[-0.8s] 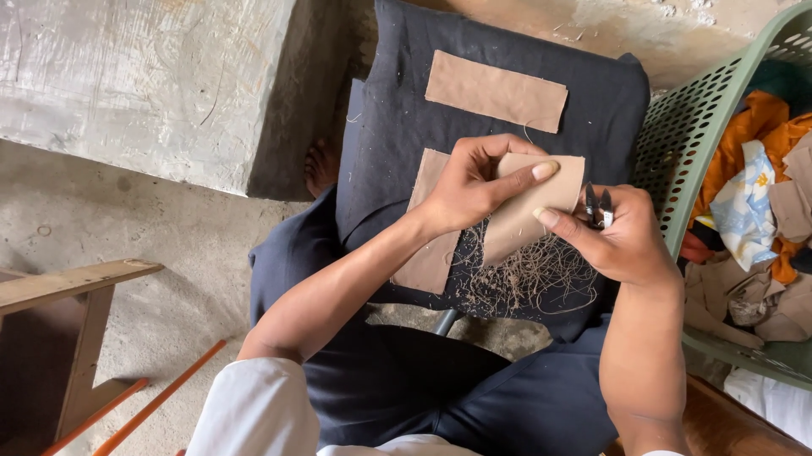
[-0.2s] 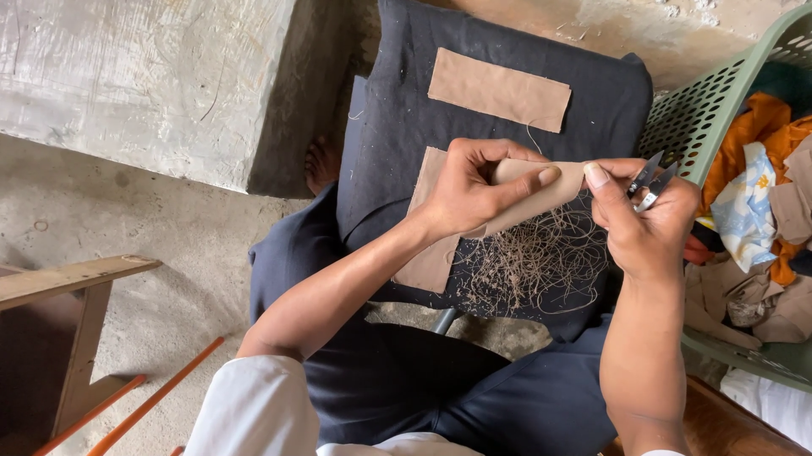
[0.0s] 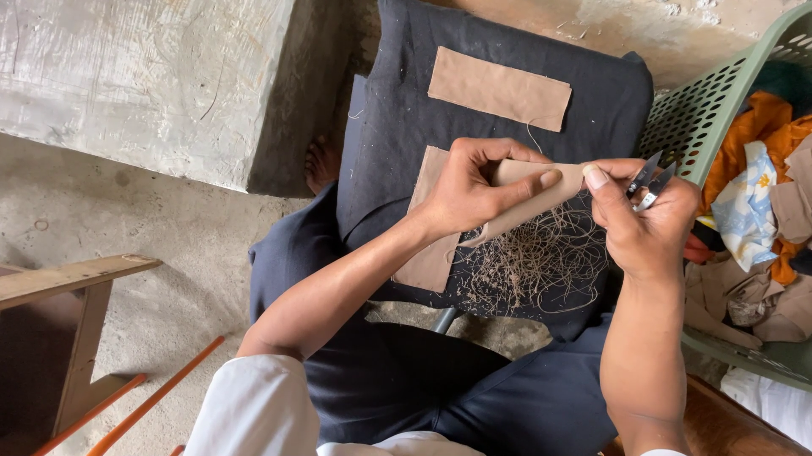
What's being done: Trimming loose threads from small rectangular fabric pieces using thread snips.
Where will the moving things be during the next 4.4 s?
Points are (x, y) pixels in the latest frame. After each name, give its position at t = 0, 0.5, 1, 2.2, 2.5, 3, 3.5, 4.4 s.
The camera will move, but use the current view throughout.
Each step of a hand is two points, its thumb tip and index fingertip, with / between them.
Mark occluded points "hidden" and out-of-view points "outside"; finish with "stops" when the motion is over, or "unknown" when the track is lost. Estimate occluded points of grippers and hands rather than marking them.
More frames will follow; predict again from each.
tan fabric piece: (530, 195) (519, 200) (517, 200) (522, 166) (514, 164) (520, 175) (555, 167) (537, 186)
black thread snips: (650, 184) (642, 185) (632, 182) (726, 167) (604, 186) (622, 176) (658, 157) (759, 153)
loose tan thread: hidden hidden hidden hidden hidden hidden (591, 144) (617, 198)
left hand: (551, 181)/(554, 174) (549, 182)/(558, 177) (548, 178)/(555, 178) (525, 129)/(529, 136) (521, 123)/(528, 138) (494, 95)/(531, 111) (563, 212)/(567, 183) (554, 208)/(574, 167)
right hand: (594, 171)/(582, 174) (591, 169)/(578, 173) (575, 171)/(572, 176) (671, 141)/(665, 159) (553, 186)/(551, 170) (571, 174)/(566, 179) (613, 148)/(611, 165) (724, 135)/(708, 131)

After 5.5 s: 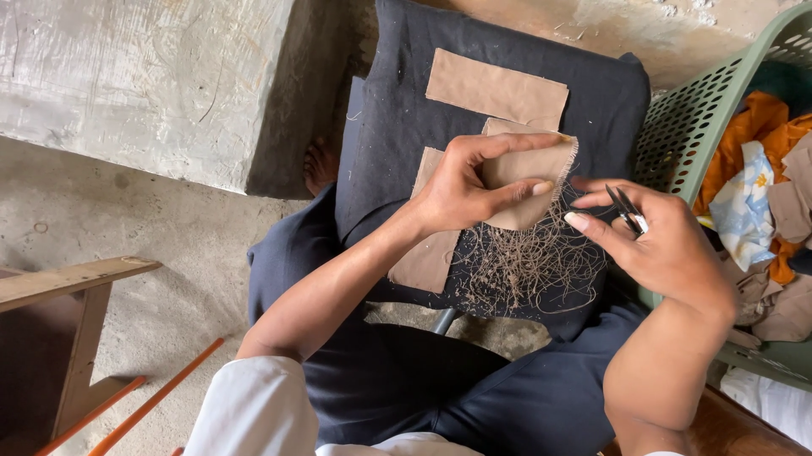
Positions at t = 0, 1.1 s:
black thread snips: (627, 213) (604, 188)
left hand: (548, 190)/(562, 139) (540, 178)/(545, 121)
right hand: (578, 223)/(576, 213) (553, 204)/(549, 193)

